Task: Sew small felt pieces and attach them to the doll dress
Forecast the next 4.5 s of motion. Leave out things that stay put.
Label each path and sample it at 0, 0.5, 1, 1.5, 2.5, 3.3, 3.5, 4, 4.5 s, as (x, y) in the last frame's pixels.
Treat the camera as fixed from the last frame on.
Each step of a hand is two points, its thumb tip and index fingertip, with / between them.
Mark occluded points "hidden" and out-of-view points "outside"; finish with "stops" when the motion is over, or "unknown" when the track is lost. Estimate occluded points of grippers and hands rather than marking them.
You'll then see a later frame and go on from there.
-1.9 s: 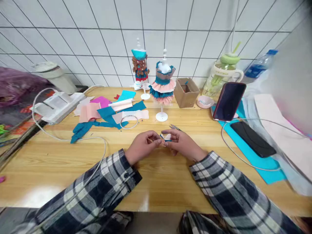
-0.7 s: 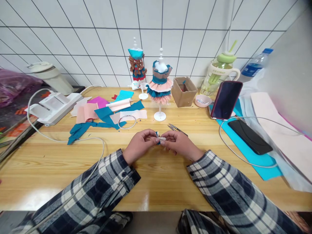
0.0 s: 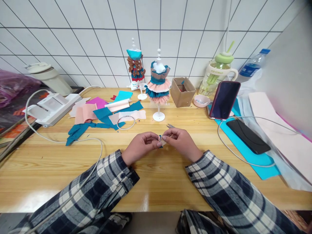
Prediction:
left hand: (162, 144)/(160, 141) (160, 139)/(157, 138) (162, 143)/(160, 143) (158, 137)/(156, 137) (161, 139)/(159, 139) (162, 144)/(162, 144) (162, 143)/(162, 143) (160, 138)/(160, 139) (159, 137)/(158, 138)

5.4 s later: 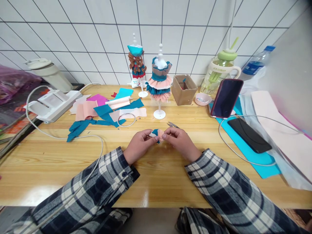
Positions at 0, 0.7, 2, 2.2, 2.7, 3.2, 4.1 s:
right hand: (162, 135)/(164, 139) (162, 135)/(160, 133) (162, 132)/(164, 135) (159, 138)/(165, 118) (162, 137)/(159, 127) (161, 136)/(160, 131) (158, 142)/(156, 132)

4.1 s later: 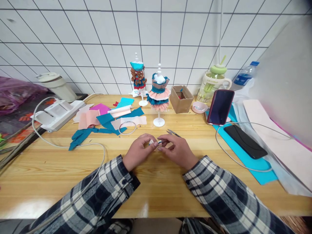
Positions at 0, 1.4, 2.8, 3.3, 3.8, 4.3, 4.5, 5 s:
small pink and teal felt bow: (156, 143) (155, 146) (155, 147) (155, 148) (155, 148) (150, 139) (149, 139) (153, 140)
black metal thread snips: (174, 134) (175, 135) (159, 147) (159, 147) (162, 144) (180, 135) stops
left hand: (159, 143)/(157, 147) (158, 146)/(158, 147) (159, 148)/(159, 151) (159, 149)/(160, 151) (160, 148)/(159, 151) (156, 139)/(153, 138) (156, 139)/(153, 138) (158, 142)/(156, 141)
right hand: (159, 149)/(156, 140) (172, 137)/(176, 130) (160, 147)/(162, 150) (160, 148)/(164, 151) (164, 143)/(166, 149) (173, 118)/(169, 112) (173, 114)/(169, 111) (184, 95)/(183, 92)

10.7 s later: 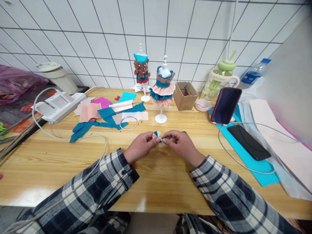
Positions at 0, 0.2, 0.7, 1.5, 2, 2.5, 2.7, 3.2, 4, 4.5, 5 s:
small pink and teal felt bow: (157, 137) (158, 137) (158, 137) (159, 138) (159, 139) (160, 137) (159, 139) (161, 144) (161, 142) (162, 140) (163, 144)

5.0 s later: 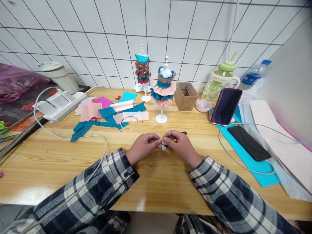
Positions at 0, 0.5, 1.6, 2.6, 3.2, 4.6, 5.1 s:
small pink and teal felt bow: (163, 144) (161, 141) (159, 137) (158, 138) (156, 135) (157, 135) (158, 137)
black metal thread snips: (184, 133) (184, 133) (184, 133) (173, 135) (166, 136) (168, 139) (168, 139)
left hand: (164, 141)/(162, 144) (162, 137)/(161, 139) (161, 137)/(160, 138) stops
right hand: (163, 139)/(163, 140) (163, 139)/(164, 141) (162, 140)/(161, 140) (175, 134)/(177, 134) (168, 137)/(166, 144) stops

